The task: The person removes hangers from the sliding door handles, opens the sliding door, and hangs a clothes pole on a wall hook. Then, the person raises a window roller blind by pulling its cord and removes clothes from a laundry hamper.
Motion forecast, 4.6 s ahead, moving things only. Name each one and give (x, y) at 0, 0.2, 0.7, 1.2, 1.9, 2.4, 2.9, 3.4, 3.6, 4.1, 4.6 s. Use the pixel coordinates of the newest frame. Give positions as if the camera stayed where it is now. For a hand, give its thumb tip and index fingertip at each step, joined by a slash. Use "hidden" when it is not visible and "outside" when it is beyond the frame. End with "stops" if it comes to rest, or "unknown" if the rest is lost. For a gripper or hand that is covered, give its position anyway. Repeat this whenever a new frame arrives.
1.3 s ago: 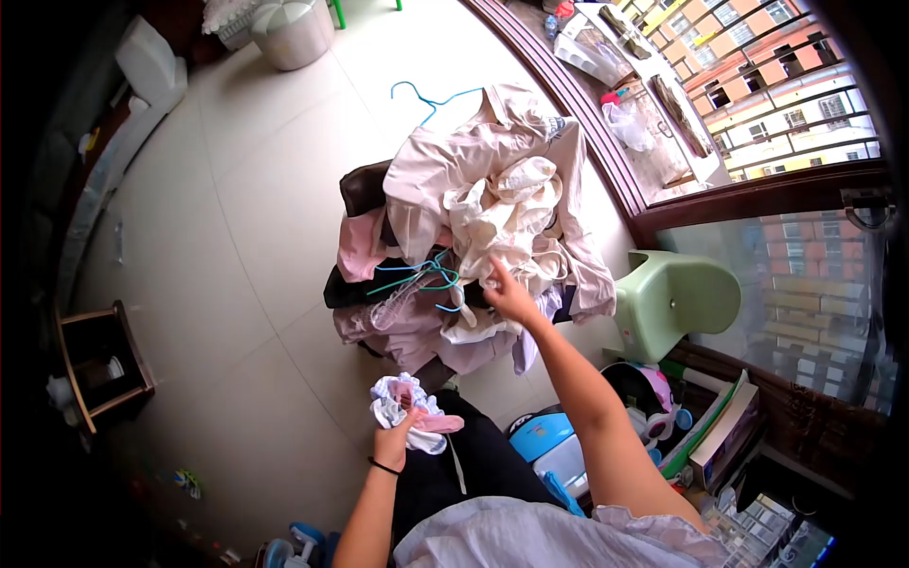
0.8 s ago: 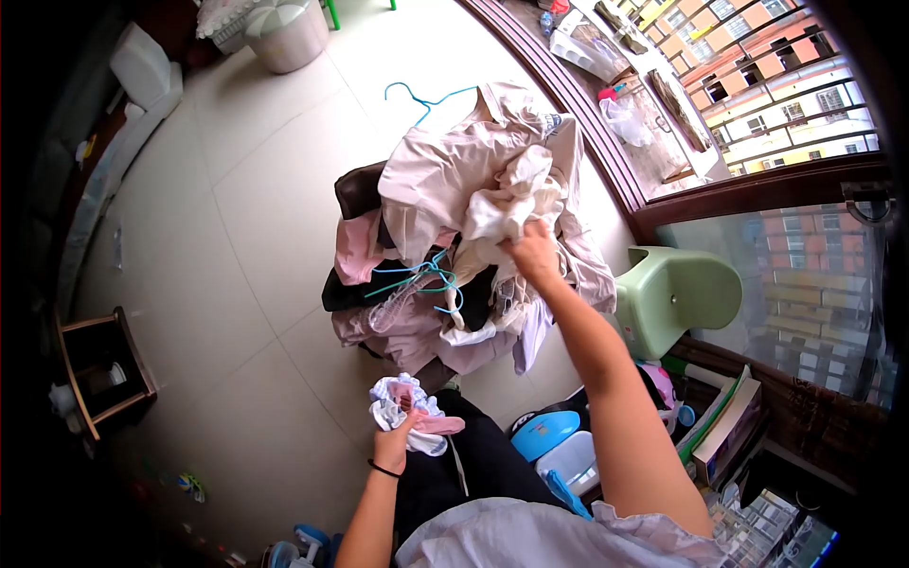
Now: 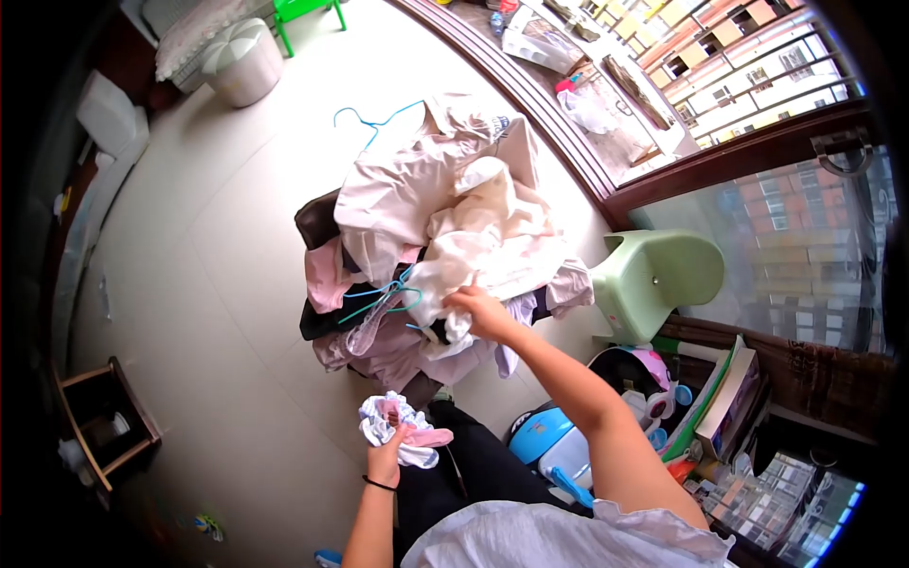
bunch of white and pink socks: (398, 426) (390, 427) (392, 420) (384, 435) (388, 432) (272, 330) (346, 251) (364, 329) (364, 350) (360, 348) (344, 353)
bundle of clothes on hangers: (447, 248) (450, 249) (437, 243) (425, 247) (417, 248) (430, 263) (439, 258) (445, 283) (446, 292) (417, 286) (414, 315)
left hand: (404, 427)/(397, 415) (394, 428)/(388, 417) (399, 423)/(389, 408) (388, 436)/(376, 422) (396, 435)/(390, 427) (290, 332)/(280, 313) (375, 246)/(367, 250) (374, 326)/(368, 327) (412, 382)/(412, 372) (410, 400)/(422, 374) (338, 382)/(341, 365)
right hand: (468, 322)/(448, 304) (473, 305)/(461, 274) (466, 298)/(456, 281) (477, 324)/(462, 311) (420, 292)/(409, 284) (467, 329)/(449, 317) (474, 351)/(457, 341) (499, 373)/(483, 368) (472, 372)/(455, 371) (438, 357)/(420, 360) (472, 350)/(463, 337)

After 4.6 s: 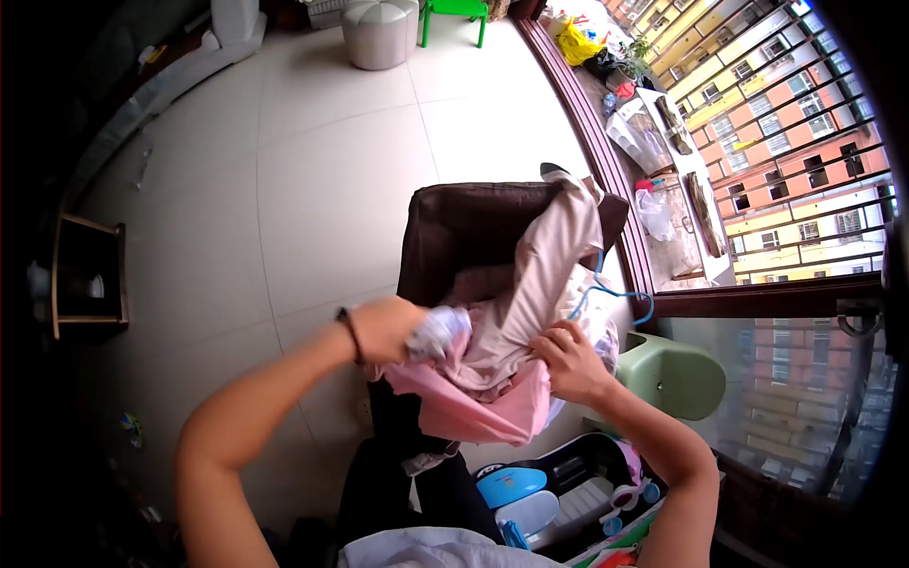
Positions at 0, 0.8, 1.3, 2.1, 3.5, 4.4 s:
bunch of white and pink socks: (438, 334) (342, 354) (480, 356) hidden (50, 214) hidden
bundle of clothes on hangers: (514, 327) (750, 316) (732, 399) (567, 484) hidden hidden
left hand: (419, 358)/(428, 343) (349, 360)/(343, 350) (473, 356)/(478, 335) (492, 317)/(487, 309) (51, 207)/(53, 202) unknown
right hand: (543, 376)/(540, 362) (853, 424)/(877, 387) (814, 498)/(840, 477) outside unknown

